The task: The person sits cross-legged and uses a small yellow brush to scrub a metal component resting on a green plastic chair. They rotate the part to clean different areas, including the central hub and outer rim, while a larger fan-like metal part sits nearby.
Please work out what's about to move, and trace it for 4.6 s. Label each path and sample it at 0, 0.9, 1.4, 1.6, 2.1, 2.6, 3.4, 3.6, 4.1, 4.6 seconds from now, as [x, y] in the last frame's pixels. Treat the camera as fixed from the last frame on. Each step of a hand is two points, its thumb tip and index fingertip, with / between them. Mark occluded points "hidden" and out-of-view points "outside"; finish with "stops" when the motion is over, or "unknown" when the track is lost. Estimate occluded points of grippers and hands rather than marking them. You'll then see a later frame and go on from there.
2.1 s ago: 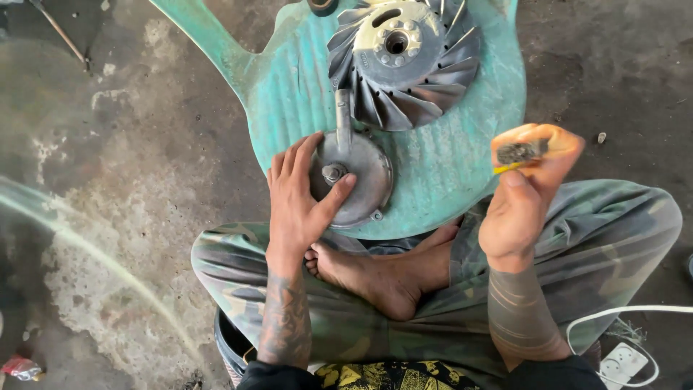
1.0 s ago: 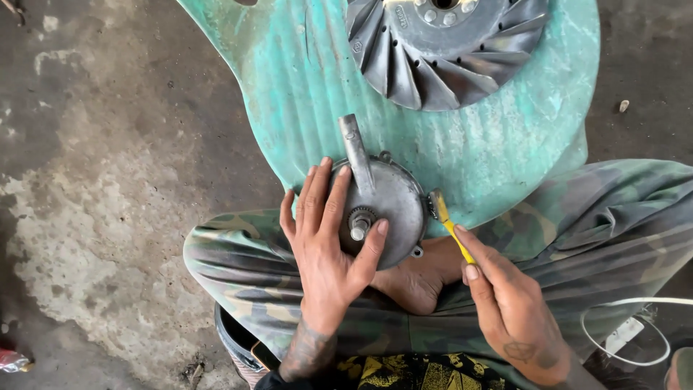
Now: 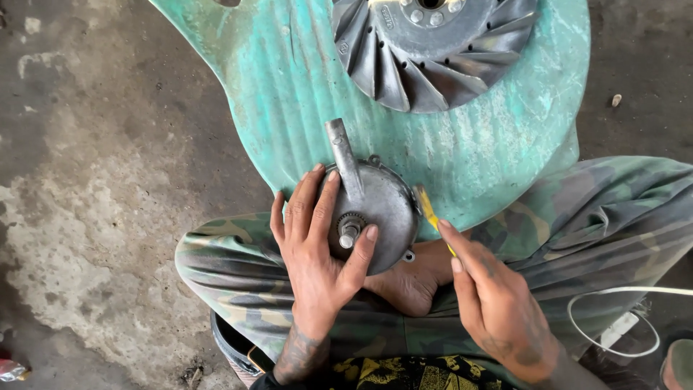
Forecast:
small yellow brush: [437, 225] [434, 224] [430, 213] [445, 245] [442, 242] [437, 224] [443, 242] [432, 210] [445, 234] [440, 224]
round metal cover with shaft and tube: [365, 218] [360, 225] [357, 229] [358, 228] [357, 227] stops
right hand: [455, 267]/[444, 222] [447, 264]/[437, 220] [442, 250]/[430, 205] [459, 283]/[449, 240] [456, 279]/[445, 235] [448, 261]/[438, 216] [455, 279]/[445, 238] [446, 249]/[435, 205] [459, 265]/[445, 224] [453, 256]/[439, 214]

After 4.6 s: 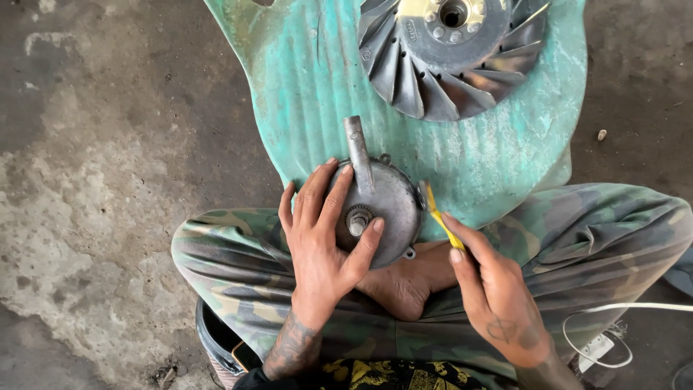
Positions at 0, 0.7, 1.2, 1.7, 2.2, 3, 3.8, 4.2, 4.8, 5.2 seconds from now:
small yellow brush: [443, 224] [433, 210] [429, 203] [425, 195] [428, 202] [440, 232] [431, 211] [427, 206] stops
right hand: [454, 254]/[443, 215] [444, 248]/[435, 204] [442, 239]/[431, 199] [444, 231]/[429, 192] [450, 235]/[432, 199] [464, 266]/[444, 227] [453, 247]/[434, 206] [450, 243]/[432, 204] stops

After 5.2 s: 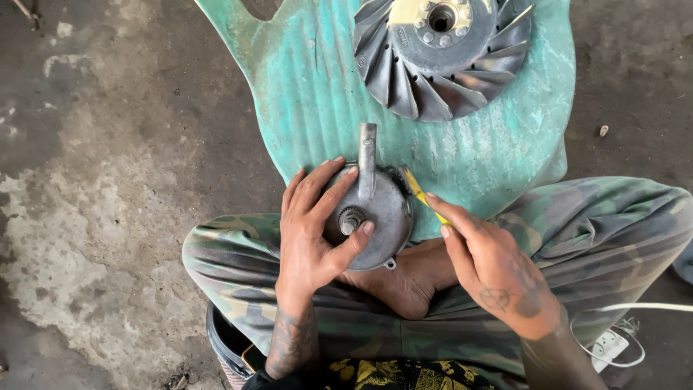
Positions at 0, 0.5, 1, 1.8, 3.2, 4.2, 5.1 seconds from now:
small yellow brush: [424, 199] [424, 200] [441, 227] [434, 217] [427, 204] [436, 239] [435, 213]
round metal cover with shaft and tube: [363, 218] [363, 217] [363, 217] [363, 218] [364, 218] [357, 203] [356, 197]
left hand: [371, 223]/[357, 172] [369, 224]/[358, 172] [370, 223]/[356, 173] [370, 224]/[357, 174] [371, 223]/[357, 173] [365, 212]/[382, 162] [369, 194]/[361, 149]
right hand: [447, 234]/[429, 199] [445, 236]/[427, 197] [456, 251]/[435, 217] [452, 244]/[432, 210] [451, 235]/[430, 200] [455, 271]/[437, 233] [449, 246]/[440, 208]

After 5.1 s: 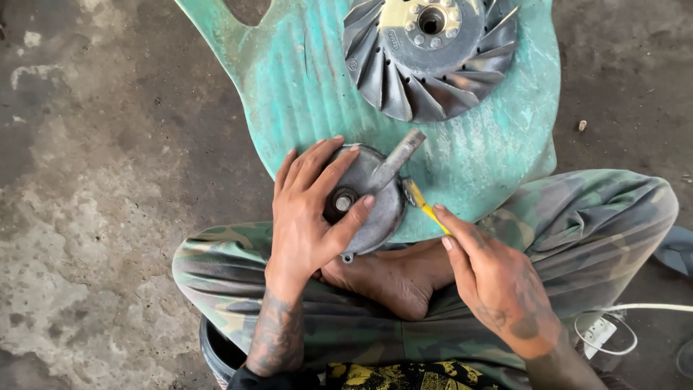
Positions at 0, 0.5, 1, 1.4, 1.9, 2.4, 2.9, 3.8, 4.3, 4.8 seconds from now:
small yellow brush: [432, 213] [469, 220] [468, 194] [454, 190] [447, 189] [436, 188] [485, 168] [441, 192] [433, 201] [417, 220]
left hand: [369, 198]/[357, 152] [364, 209]/[363, 160] [362, 209]/[366, 164] [364, 209]/[366, 164] [364, 207]/[367, 162] [366, 206]/[367, 161] [367, 206]/[368, 161] [366, 207]/[367, 159] [366, 209]/[365, 159] [324, 204]/[352, 146]
right hand: [448, 245]/[436, 207] [484, 244]/[473, 211] [486, 212]/[475, 189] [471, 191]/[457, 181] [458, 187]/[447, 180] [446, 190]/[442, 181] [502, 167]/[495, 162] [448, 199]/[447, 182] [441, 206]/[439, 191] [428, 218]/[421, 208]

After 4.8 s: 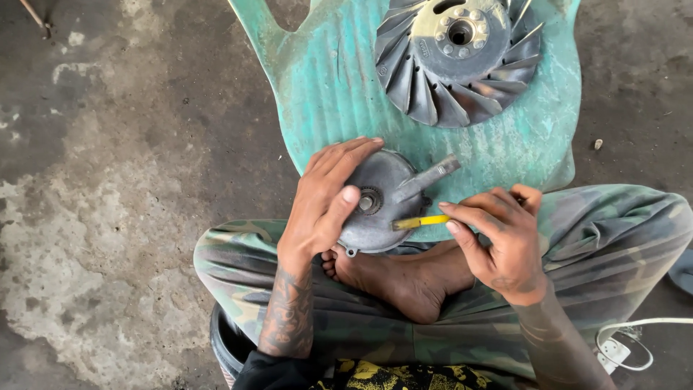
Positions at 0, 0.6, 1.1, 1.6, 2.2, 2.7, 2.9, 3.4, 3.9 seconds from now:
small yellow brush: [437, 219] [460, 202] [454, 217] [460, 213] [453, 224] [468, 219] [485, 196] [466, 192] [454, 207]
round metal cover with shaft and tube: [375, 200] [385, 189] [386, 188] [389, 185] stops
left hand: [356, 193]/[382, 144] [330, 163]/[377, 143] [343, 181]/[360, 166] [347, 175]/[361, 164] [344, 179]/[358, 177] [344, 182]/[360, 177] [345, 181]/[359, 176] [348, 179]/[361, 173] [351, 182]/[362, 175]
right hand: [449, 217]/[442, 207] [467, 205]/[465, 191] [464, 219]/[457, 204] [468, 218]/[465, 202] [465, 225]/[457, 215] [476, 224]/[471, 210] [496, 201]/[492, 190] [479, 190]/[475, 183] [466, 203]/[462, 191]

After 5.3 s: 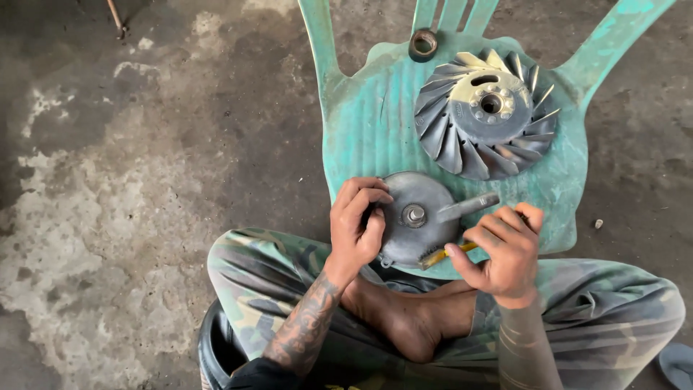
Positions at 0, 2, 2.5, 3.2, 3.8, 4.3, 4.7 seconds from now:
small yellow brush: [461, 248] [474, 237] [477, 230] [473, 235] [479, 227] [480, 227] [471, 238]
left hand: [375, 207]/[389, 203] outside outside [416, 253]/[401, 212] [407, 248]/[405, 218] stops
right hand: [447, 241]/[471, 249] [461, 226]/[480, 240] [473, 220]/[492, 235] [466, 222]/[484, 234] [475, 214]/[490, 231] [477, 213]/[493, 231] [463, 227]/[481, 238]

